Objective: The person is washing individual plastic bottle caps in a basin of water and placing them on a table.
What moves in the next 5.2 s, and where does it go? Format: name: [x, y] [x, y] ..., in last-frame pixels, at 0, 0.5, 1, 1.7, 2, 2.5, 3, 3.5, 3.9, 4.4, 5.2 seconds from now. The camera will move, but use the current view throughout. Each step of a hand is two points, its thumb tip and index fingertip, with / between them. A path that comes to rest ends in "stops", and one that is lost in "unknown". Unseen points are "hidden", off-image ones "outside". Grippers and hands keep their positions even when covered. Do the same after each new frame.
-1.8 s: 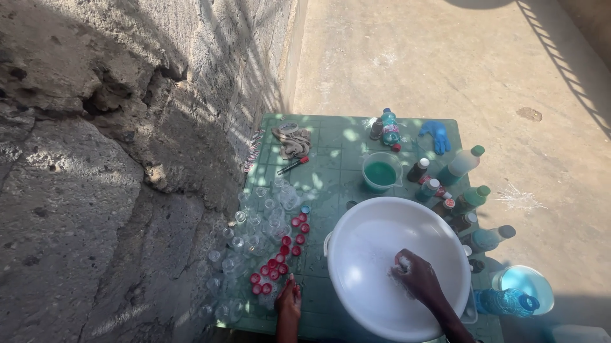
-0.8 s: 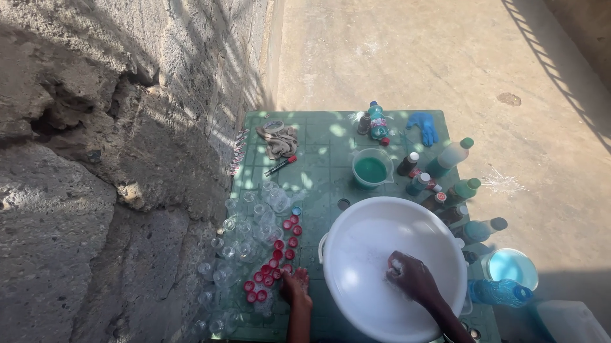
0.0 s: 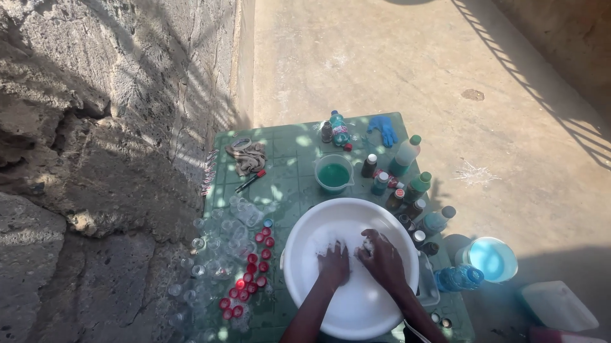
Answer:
soapy scrubbing cloth: [367, 248] [365, 250] [350, 248] [340, 244] [341, 248] [344, 255] [340, 240] [357, 240] [343, 243] [335, 249] [327, 256]
red bottle cap: hidden hidden [323, 253] hidden hidden hidden hidden [330, 269] [321, 266] hidden hidden
left hand: [349, 261]/[344, 244] [334, 271]/[340, 264] [317, 253]/[322, 245] [321, 246]/[330, 243] [328, 256]/[332, 245] [323, 258]/[322, 249] [326, 251]/[327, 243] [322, 259]/[327, 255] [318, 258]/[318, 257] [319, 251]/[327, 244] [315, 254]/[320, 250]
right hand: [360, 252]/[365, 236] [360, 256]/[363, 243] [342, 240]/[343, 239] [347, 264]/[338, 254] [341, 260]/[341, 255] [339, 253]/[340, 247] [333, 238]/[336, 243] [349, 248]/[353, 237] [340, 246]/[337, 244] [330, 250]/[335, 251] [316, 257]/[322, 258]

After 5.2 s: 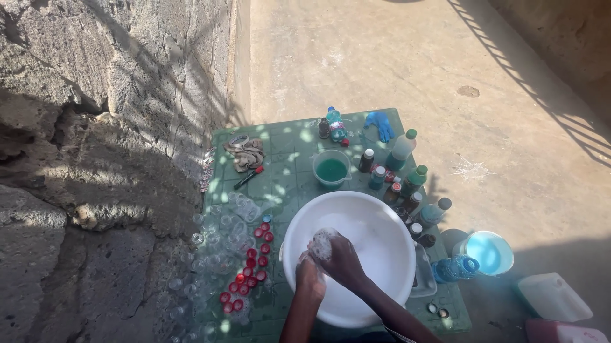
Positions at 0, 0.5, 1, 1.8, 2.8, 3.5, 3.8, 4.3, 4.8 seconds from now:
soapy scrubbing cloth: [323, 245] [336, 228] [338, 241] [337, 229] [352, 234] [363, 231] [363, 233] [362, 236] [361, 238]
red bottle cap: hidden [321, 243] [318, 249] [326, 247] [339, 256] [297, 234] [228, 271] [246, 298] [246, 292]
left hand: [312, 244]/[316, 241] [316, 239]/[323, 234] [309, 241]/[315, 242] [321, 241]/[330, 246] [327, 243]/[338, 247] [296, 233]/[294, 235] [233, 267]/[233, 268] [251, 296]/[246, 300] [251, 290]/[245, 293]
right hand: [313, 245]/[318, 246] [327, 230]/[331, 232] [338, 251]/[336, 244] [339, 234]/[339, 233] [348, 237]/[353, 241] [354, 235]/[363, 234] [351, 231]/[362, 239] [351, 238]/[360, 238] [350, 240]/[360, 243]

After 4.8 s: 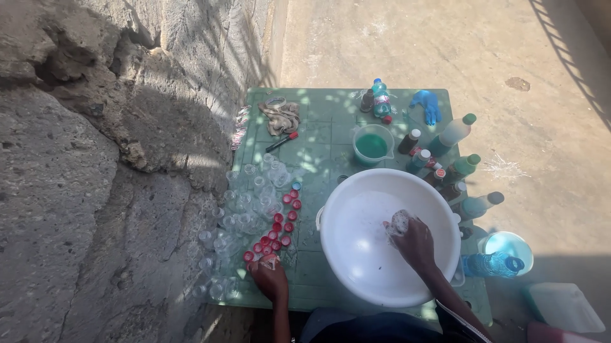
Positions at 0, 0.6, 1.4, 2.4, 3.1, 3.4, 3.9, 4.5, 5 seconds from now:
soapy scrubbing cloth: [399, 224] [424, 220] [399, 222] [374, 216] [372, 209] [371, 218] [382, 223] [362, 224] [364, 223]
left hand: [275, 257]/[268, 259] [383, 217]/[381, 207] [384, 227]/[374, 226] [353, 213]/[363, 209] [348, 215]/[352, 214] [351, 214]/[360, 222] [365, 218]/[363, 214] [343, 232]/[354, 225] [358, 243]/[363, 247]
right hand: [387, 224]/[397, 229] [413, 212]/[418, 212] [393, 226]/[397, 215] [374, 227]/[370, 220] [365, 219]/[366, 211] [371, 225]/[372, 221] [378, 226]/[384, 220] [347, 223]/[362, 230] [361, 228]/[370, 228]

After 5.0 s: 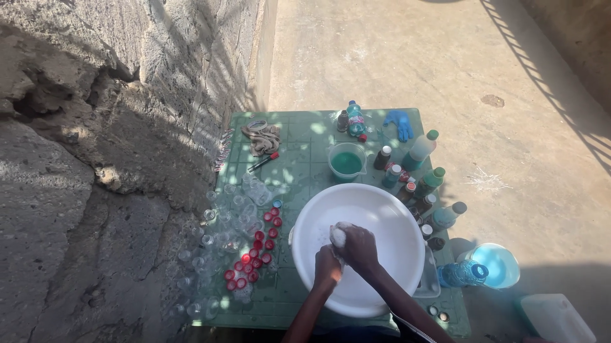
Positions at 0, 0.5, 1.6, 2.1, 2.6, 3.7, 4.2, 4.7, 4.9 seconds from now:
soapy scrubbing cloth: [338, 237] [351, 232] [383, 234] [379, 235] [378, 239] [385, 233] [377, 232] [360, 224] [347, 224]
whitish bottle cap: hidden hidden [343, 250] [257, 265] [258, 297] [252, 287] stops
left hand: [334, 258]/[339, 261] [347, 264]/[359, 256] [349, 247]/[352, 244] [258, 265]/[256, 258] [258, 292]/[254, 295] [369, 258]/[363, 234] [356, 268]/[353, 267] [331, 228]/[332, 232] [324, 230]/[336, 228]
right hand: [335, 242]/[343, 241] [348, 224]/[354, 233] [373, 223]/[380, 237] [368, 223]/[374, 239] [366, 230]/[373, 244] [371, 219]/[381, 228] [368, 227]/[376, 225] [355, 234]/[358, 221] [345, 224]/[345, 212]

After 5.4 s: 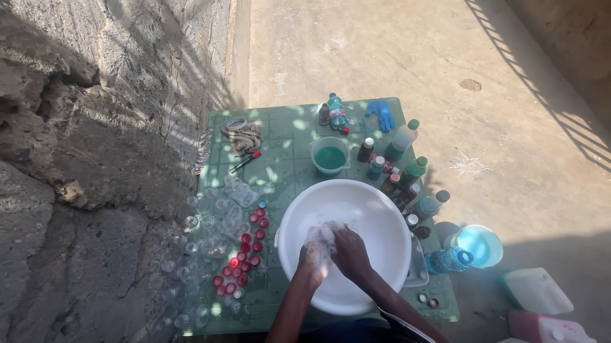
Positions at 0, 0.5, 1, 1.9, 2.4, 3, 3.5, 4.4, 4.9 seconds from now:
soapy scrubbing cloth: [329, 234] [352, 217] [318, 231] [326, 233] [328, 236] [332, 241] [331, 236] [341, 238] [343, 238]
red bottle cap: [316, 234] [317, 236] [314, 239] [309, 245] [314, 240] [322, 234] [321, 234] [327, 232] [328, 232]
left hand: [322, 230]/[335, 225] [311, 224]/[320, 221] [303, 235]/[307, 229] [308, 237]/[302, 231] [309, 232]/[317, 230] [323, 230]/[326, 234] [321, 229]/[327, 244] [331, 228]/[337, 239] [327, 233]/[335, 238]
right hand: [333, 246]/[328, 233] [346, 223]/[351, 211] [324, 242]/[318, 217] [323, 236]/[317, 217] [331, 246]/[325, 241] [326, 243]/[332, 235] [335, 245]/[332, 237] [331, 235]/[339, 235] [334, 241]/[337, 238]

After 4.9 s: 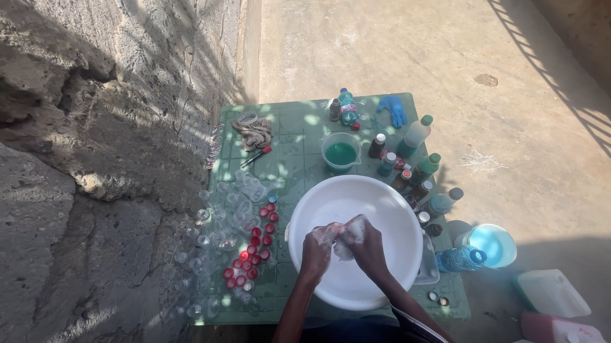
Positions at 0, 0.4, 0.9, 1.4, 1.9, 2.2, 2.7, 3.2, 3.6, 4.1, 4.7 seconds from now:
soapy scrubbing cloth: [351, 233] [351, 234] [357, 224] [327, 232] [341, 228] [360, 219] [370, 223] [374, 226] [370, 226] [368, 227] [374, 218]
red bottle cap: [337, 228] [330, 228] [321, 229] [327, 236] [333, 242] [337, 247] [315, 238] [280, 234] [257, 273] [261, 269] [259, 264]
left hand: [336, 228]/[344, 234] [338, 231]/[339, 242] [323, 228]/[325, 226] [317, 238]/[327, 226] [336, 240]/[345, 236] [336, 235]/[334, 232] [322, 240]/[316, 229] [283, 233]/[280, 231] [261, 275]/[259, 272] [263, 277]/[261, 278] [289, 214]/[288, 214]
right hand: [342, 237]/[346, 234] [346, 242]/[349, 237] [355, 228]/[357, 214] [318, 226]/[334, 234] [338, 220]/[348, 231] [355, 214]/[363, 225] [360, 221]/[372, 230] [361, 223]/[374, 230] [360, 228]/[368, 230] [360, 234]/[365, 232] [367, 213]/[371, 216]

